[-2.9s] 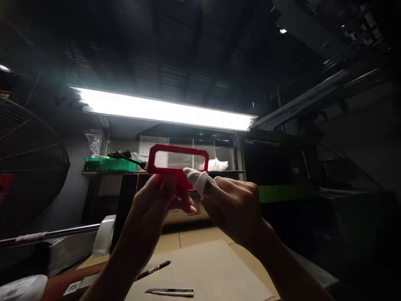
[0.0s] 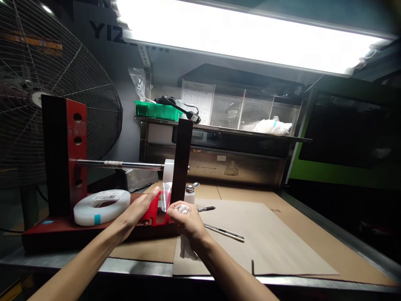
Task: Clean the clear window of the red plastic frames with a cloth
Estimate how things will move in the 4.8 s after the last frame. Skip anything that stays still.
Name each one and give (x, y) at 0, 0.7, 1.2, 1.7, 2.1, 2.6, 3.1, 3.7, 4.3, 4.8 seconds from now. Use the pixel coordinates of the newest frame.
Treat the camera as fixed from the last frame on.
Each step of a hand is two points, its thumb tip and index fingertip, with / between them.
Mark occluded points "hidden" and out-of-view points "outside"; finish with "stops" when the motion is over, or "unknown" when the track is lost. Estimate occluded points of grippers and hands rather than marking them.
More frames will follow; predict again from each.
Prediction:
red plastic frame with clear window: (158, 207) (165, 206) (164, 206) (165, 205) (165, 205) (163, 205) (162, 207) (160, 208) (162, 209) (155, 219)
white cloth: (185, 227) (189, 235) (189, 236) (184, 227) (180, 234) (221, 222) (231, 214) (190, 193) (186, 198) (236, 241)
slim metal knife: (224, 232) (224, 232) (224, 232) (224, 232) (224, 232) (221, 231) (215, 206) (186, 188) (179, 189) (213, 228)
left hand: (162, 188)/(164, 199) (173, 197)/(167, 198) (175, 198)/(168, 197) unknown
right hand: (166, 211)/(169, 213) (171, 222)/(172, 225) (172, 223)/(172, 225) (178, 227)/(171, 212) (180, 232)/(164, 218) (215, 225)/(217, 226) (218, 211)/(216, 208) (189, 187)/(186, 190) (186, 189)/(182, 193) (218, 230)/(215, 227)

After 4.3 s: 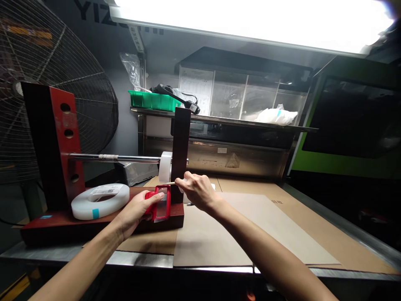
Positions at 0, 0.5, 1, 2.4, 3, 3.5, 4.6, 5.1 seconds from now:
red plastic frame with clear window: (159, 203) (152, 214) (167, 225) (148, 196) (148, 196) (156, 198) (164, 198) (165, 198)
white cloth: (185, 191) (236, 232) (215, 213) (189, 205) (187, 202) (186, 208) (190, 218) (198, 218)
slim metal knife: (177, 183) (213, 221) hidden (227, 220) stops
left hand: (167, 191)/(165, 195) (160, 195)/(159, 202) (165, 203)/(161, 216) (137, 188)/(137, 185) (138, 188)/(139, 185) (147, 186)/(147, 187) (167, 189)/(154, 188) (168, 190)/(154, 188)
right hand: (185, 183)/(181, 186) (218, 222)/(215, 220) (189, 208)/(191, 213) (167, 182)/(171, 185) (168, 182)/(173, 184) (169, 192)/(174, 194) (173, 215)/(175, 217) (180, 206)/(178, 204)

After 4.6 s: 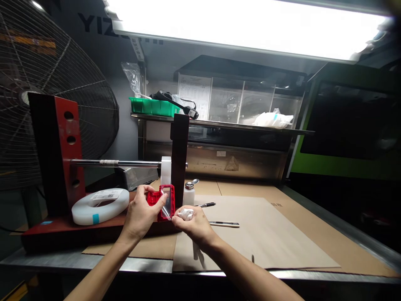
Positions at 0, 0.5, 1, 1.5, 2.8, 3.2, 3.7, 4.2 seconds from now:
red plastic frame with clear window: (164, 202) (165, 202) (164, 202) (164, 202) (161, 203) (161, 204) (158, 204) (156, 205)
white cloth: (189, 222) (197, 222) (191, 229) (189, 231) (178, 205) (237, 229) (214, 194) (188, 191)
slim metal knife: (222, 223) (222, 223) (222, 223) (222, 223) (222, 223) (216, 223) (201, 188) (183, 185)
left hand: (167, 193)/(154, 193) (168, 194)/(153, 193) (166, 195)/(153, 193) (158, 191)/(153, 194) (152, 191)/(152, 193) (164, 190)/(154, 195) (165, 190)/(152, 197) (161, 191)/(152, 198)
right hand: (173, 219)/(175, 221) (180, 210)/(177, 209) (174, 224)/(164, 219) (171, 228)/(162, 220) (179, 210)/(170, 188) (222, 225)/(223, 223) (205, 193)/(203, 191) (188, 186)/(186, 187)

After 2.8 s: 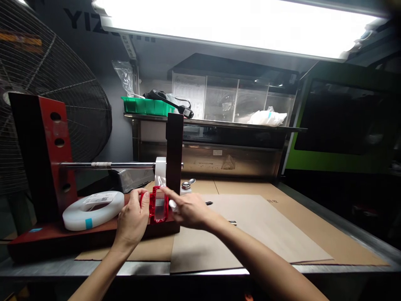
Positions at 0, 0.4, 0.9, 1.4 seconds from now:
white cloth: (174, 206) (234, 227) (211, 193) (184, 191)
slim metal knife: (228, 222) (213, 222) (197, 187) (178, 186)
left hand: (147, 193)/(147, 195) (159, 191)/(149, 197) (161, 191)/(147, 199) (157, 192)/(147, 200)
right hand: (176, 210)/(166, 189) (220, 224)/(220, 222) (201, 192)/(199, 190) (184, 186)/(182, 188)

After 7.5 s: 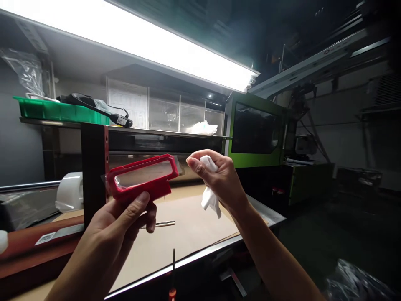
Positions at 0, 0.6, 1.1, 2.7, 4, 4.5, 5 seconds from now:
red plastic frame with clear window: (142, 178) (141, 174) (140, 172) (140, 165) hidden (108, 51) (109, 65)
white cloth: (210, 187) (203, 181) (170, 198) (196, 183) (154, 144) (154, 142) hidden
left hand: (154, 195)/(150, 194) (151, 188)/(152, 187) (151, 183)/(157, 174) (144, 177)/(154, 175) (127, 71)/(158, 78) unknown
right hand: (186, 164)/(188, 166) (175, 156)/(180, 161) (160, 189)/(154, 189) (173, 141)/(171, 152) (143, 94)/(146, 112) (142, 96)/(147, 114) unknown

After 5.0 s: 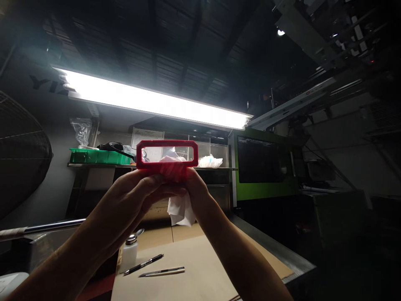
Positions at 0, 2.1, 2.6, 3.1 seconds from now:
red plastic frame with clear window: (167, 159) (97, 198) (42, 299) outside
left hand: (170, 173)/(179, 170) (89, 222)/(95, 211) unknown

